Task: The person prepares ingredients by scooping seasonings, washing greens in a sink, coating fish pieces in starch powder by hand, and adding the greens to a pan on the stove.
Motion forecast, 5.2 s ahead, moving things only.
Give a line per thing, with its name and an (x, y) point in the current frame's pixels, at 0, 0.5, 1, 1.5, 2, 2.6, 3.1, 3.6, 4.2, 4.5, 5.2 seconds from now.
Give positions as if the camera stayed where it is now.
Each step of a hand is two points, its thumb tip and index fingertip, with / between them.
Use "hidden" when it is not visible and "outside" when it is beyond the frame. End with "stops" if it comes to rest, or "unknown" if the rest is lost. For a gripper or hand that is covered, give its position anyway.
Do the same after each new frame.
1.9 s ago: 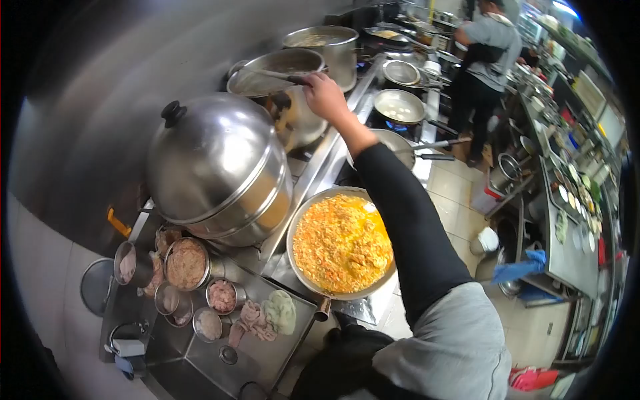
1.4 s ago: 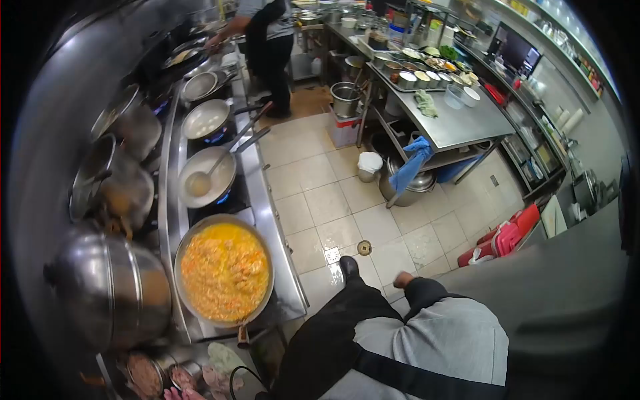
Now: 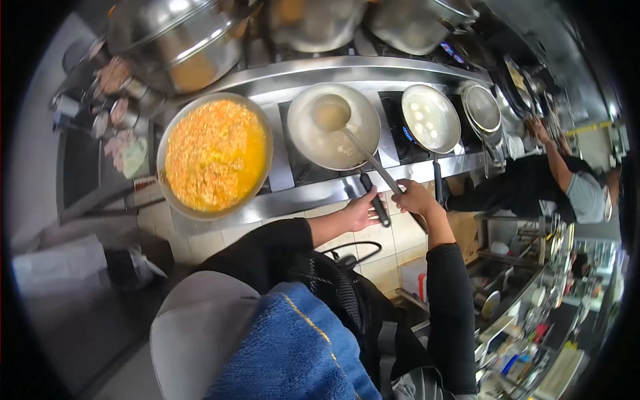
steel wok with black handle: (334, 127) (338, 129) (336, 127) (360, 167) (408, 274) outside outside outside outside outside outside
long steel ladle with wooden handle: (368, 158) (395, 141) (365, 170) (382, 230) (370, 335) outside outside outside outside outside outside
left hand: (374, 188)/(381, 198) (341, 198)/(339, 207) (331, 201)/(322, 208) (313, 240)/(304, 237) (332, 317)/(330, 311) outside/(385, 398) outside outside outside outside outside
right hand: (397, 196)/(400, 183) (417, 198)/(424, 189) (380, 201)/(377, 203) (402, 282)/(395, 272) outside/(369, 398) outside outside outside outside outside outside

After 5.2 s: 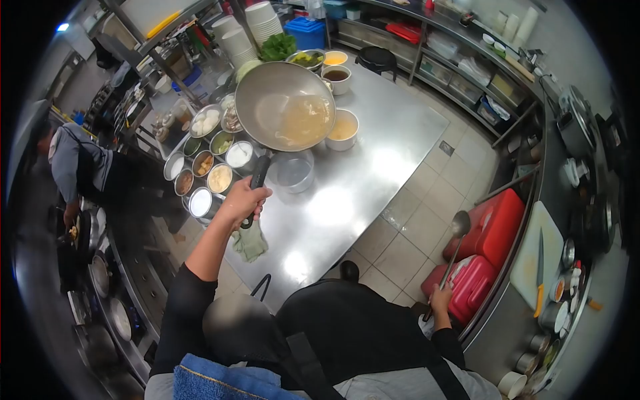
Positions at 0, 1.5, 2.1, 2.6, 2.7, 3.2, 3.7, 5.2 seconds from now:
steel wok with black handle: (285, 106) (293, 90) (299, 84) (327, 78) (308, 73) (154, 308) (166, 376) (149, 373)
long steel ladle with wooden handle: (448, 268) (428, 284) (430, 281) (445, 261) (448, 250) (223, 294) (157, 345) (92, 376)
left hand: (270, 192)/(263, 192) (272, 174)/(267, 174) (273, 174)/(265, 172) (284, 177)/(269, 167) (275, 185)/(264, 178) (207, 370)/(205, 365) (206, 398)/(208, 399) (239, 365)/(242, 361)
right hand: (437, 283)/(440, 282) (418, 302)/(420, 301) (419, 301)/(421, 299) (425, 277)/(427, 281) (426, 265)/(426, 271) (254, 331)/(266, 332) (185, 357)/(189, 355) (99, 377)/(100, 374)

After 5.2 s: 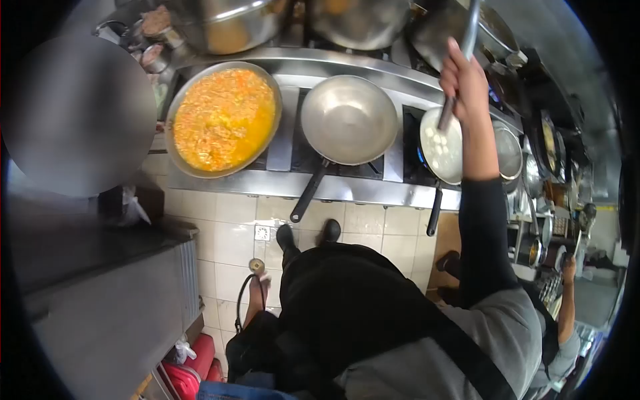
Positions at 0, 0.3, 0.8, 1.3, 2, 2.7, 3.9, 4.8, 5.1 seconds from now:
long steel ladle with wooden handle: (471, 25) (533, 188) (469, 297) (414, 330) (396, 360) outside outside outside outside
left hand: (261, 274)/(263, 272) (312, 206)/(319, 210) (318, 199)/(329, 200) (327, 200)/(327, 199) (387, 316)/(395, 316) outside outside outside outside
right hand: (450, 45)/(453, 57) (498, 234)/(494, 246) (439, 321)/(433, 330) (386, 350)/(381, 357) (400, 354)/(391, 357) outside outside outside outside

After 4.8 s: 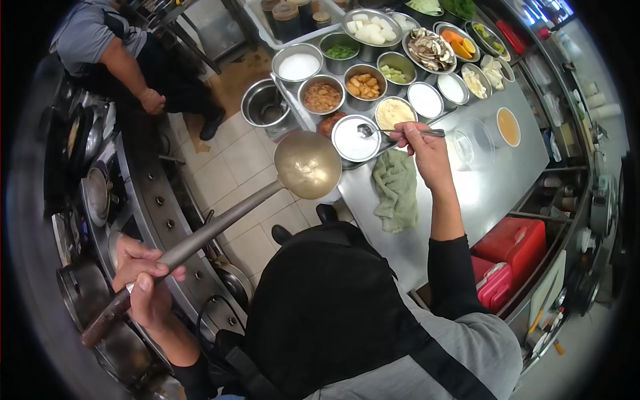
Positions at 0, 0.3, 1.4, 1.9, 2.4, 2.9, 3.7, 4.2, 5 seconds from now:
long steel ladle with wooden handle: (225, 220) (225, 219) (227, 227) (229, 230) (273, 210) (282, 203) (296, 199) (298, 192) (311, 187)
small metal spoon: (398, 131) (397, 133) (392, 134) (389, 130) (445, 113) (436, 123) (438, 116) (443, 125) (455, 112)
left hand: (141, 280)/(162, 269) (146, 278)/(168, 267) (150, 283)/(173, 273) (155, 284)/(177, 275) (177, 266)/(201, 258) (184, 255)/(211, 248) (202, 246)/(227, 242) (206, 240)/(230, 237) (206, 237)/(231, 236)
right hand: (408, 126)/(396, 129) (408, 125)/(395, 130) (407, 125)/(394, 129) (402, 123)/(390, 126) (454, 112)/(442, 111) (444, 119)/(432, 119) (450, 112)/(437, 113) (461, 120)/(447, 119) (465, 108)/(454, 108)

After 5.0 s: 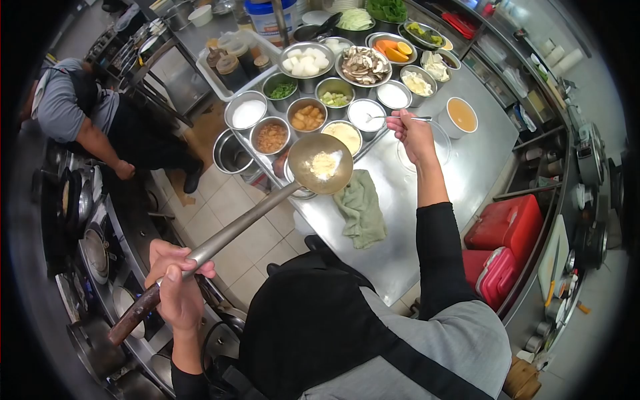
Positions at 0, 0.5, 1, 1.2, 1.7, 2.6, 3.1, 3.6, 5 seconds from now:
long steel ladle with wooden handle: (245, 221) (241, 219) (205, 249) (169, 278) (110, 326) (128, 305) (117, 290) (130, 309) (136, 302)
small metal spoon: (396, 118) (404, 116) (370, 110) hidden hidden hidden hidden hidden hidden
left hand: (170, 268)/(192, 267) (175, 260)/(197, 256) (140, 303)/(161, 297) (132, 331)/(144, 323) (139, 369)/(130, 375) (309, 347)/(310, 345) (257, 345)/(260, 344) (249, 347)/(252, 346) (208, 331)/(211, 332)
right hand: (404, 111)/(394, 114) (421, 110)/(408, 113) (369, 96)/(377, 100) (344, 91)/(354, 90) (109, 344)/(113, 347) (126, 305)/(126, 303) (121, 289)/(115, 283) (125, 309)/(127, 308) (131, 249)/(133, 244)

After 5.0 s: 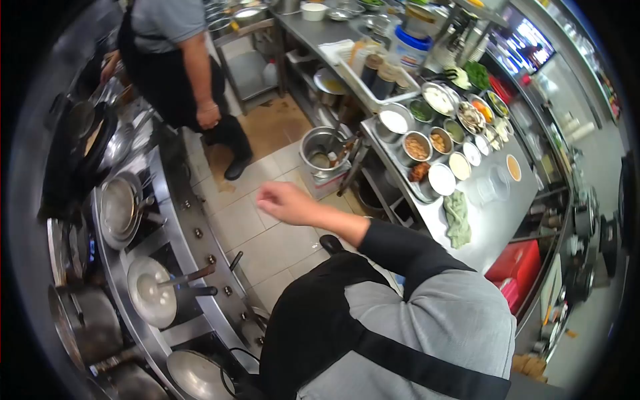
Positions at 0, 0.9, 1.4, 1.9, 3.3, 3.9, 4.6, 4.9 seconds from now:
kitchen knife with yellow handle: (551, 293) (551, 293) (551, 293) (551, 293) (551, 293) (551, 293) (553, 309) (551, 304)
left hand: (257, 328)/(259, 329) (286, 304)/(287, 307) (292, 323)/(293, 324) (302, 360)/(303, 360) (476, 287)/(475, 278) (503, 222)/(494, 216) (535, 229)/(531, 223) (551, 226)/(548, 220)
right hand: (262, 206)/(264, 202) (418, 144)/(414, 144) (377, 140)/(372, 138) (139, 283)/(134, 281) (459, 315)/(460, 310) (529, 296)/(528, 295) (558, 306)/(559, 306) (567, 285)/(565, 287)

